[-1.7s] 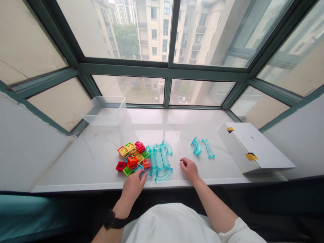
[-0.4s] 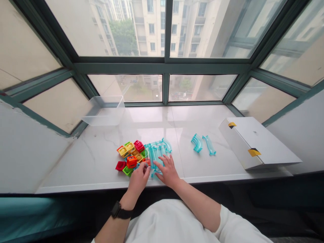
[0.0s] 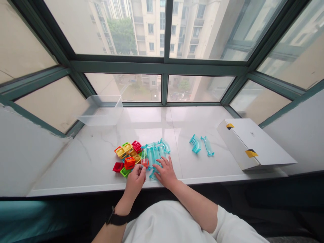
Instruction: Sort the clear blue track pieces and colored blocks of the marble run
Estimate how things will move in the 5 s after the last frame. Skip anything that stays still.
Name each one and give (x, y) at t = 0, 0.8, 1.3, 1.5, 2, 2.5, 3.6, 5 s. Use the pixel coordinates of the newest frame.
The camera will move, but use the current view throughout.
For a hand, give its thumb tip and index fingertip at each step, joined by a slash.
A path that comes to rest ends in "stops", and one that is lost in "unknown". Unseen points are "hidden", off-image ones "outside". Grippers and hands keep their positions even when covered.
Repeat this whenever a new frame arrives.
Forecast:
clear blue wavy track piece: (145, 155) (169, 153) (181, 153) (183, 153) (187, 164) (187, 162) (198, 151) (209, 144)
left hand: (145, 167)/(144, 173) (164, 167)/(162, 170) (175, 168)/(175, 167) (175, 168)/(177, 166) (175, 175)/(179, 175) (176, 169)/(177, 171) (206, 164)/(210, 164) (188, 167)/(193, 166)
right hand: (155, 173)/(153, 166) (170, 168)/(168, 165) (179, 163)/(179, 168) (180, 163)/(180, 168) (189, 156)/(185, 163) (194, 153)/(190, 155) (208, 163)/(205, 157) (210, 151)/(213, 146)

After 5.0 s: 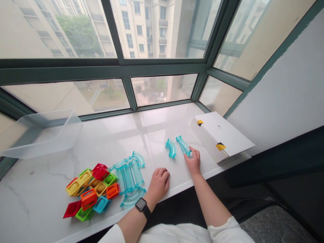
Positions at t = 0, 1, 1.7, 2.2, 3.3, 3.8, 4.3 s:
clear blue wavy track piece: (184, 146) (184, 147) (184, 147) (192, 141) (164, 154) (188, 141) (184, 145)
left hand: (166, 179)/(171, 177) (167, 179)/(171, 177) (167, 178)/(171, 177) (167, 179)/(171, 177) (165, 158)/(167, 154) (167, 175)/(168, 170) (165, 180)/(170, 177)
right hand: (186, 153)/(189, 147) (185, 154)/(189, 148) (185, 155)/(189, 148) (198, 150)/(201, 147) (171, 172)/(170, 167) (190, 154)/(194, 148) (185, 152)/(188, 149)

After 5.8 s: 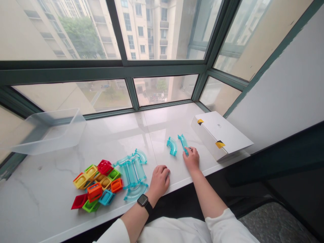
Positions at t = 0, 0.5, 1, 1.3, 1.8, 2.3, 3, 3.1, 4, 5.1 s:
clear blue curved track piece: (123, 161) (123, 161) (123, 161) (123, 161) (123, 161) (123, 161) (122, 156) (122, 155) (110, 191) (144, 173)
left hand: (166, 177)/(171, 174) (166, 176)/(171, 174) (167, 176)/(171, 174) (167, 176)/(171, 174) (164, 172)/(167, 169) (113, 170)/(116, 165) (115, 163)/(117, 163) (115, 163)/(117, 162) (110, 193)/(113, 190) (139, 193)/(138, 187)
right hand: (185, 152)/(185, 148) (186, 152)/(185, 149) (186, 152)/(186, 149) (185, 151)/(185, 149) (187, 155)/(188, 150) (156, 173)/(154, 173) (152, 171)/(151, 173) (152, 171)/(151, 173) (152, 172)/(151, 173) (145, 173)/(147, 172)

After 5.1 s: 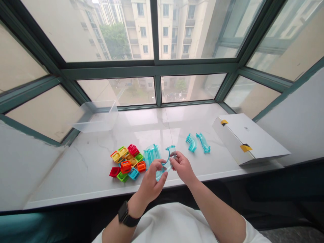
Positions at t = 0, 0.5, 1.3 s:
left hand: (164, 172)/(164, 167) (166, 168)/(165, 170) (161, 162)/(159, 171)
right hand: (170, 158)/(170, 158) (172, 157)/(175, 166) (163, 176)/(166, 157)

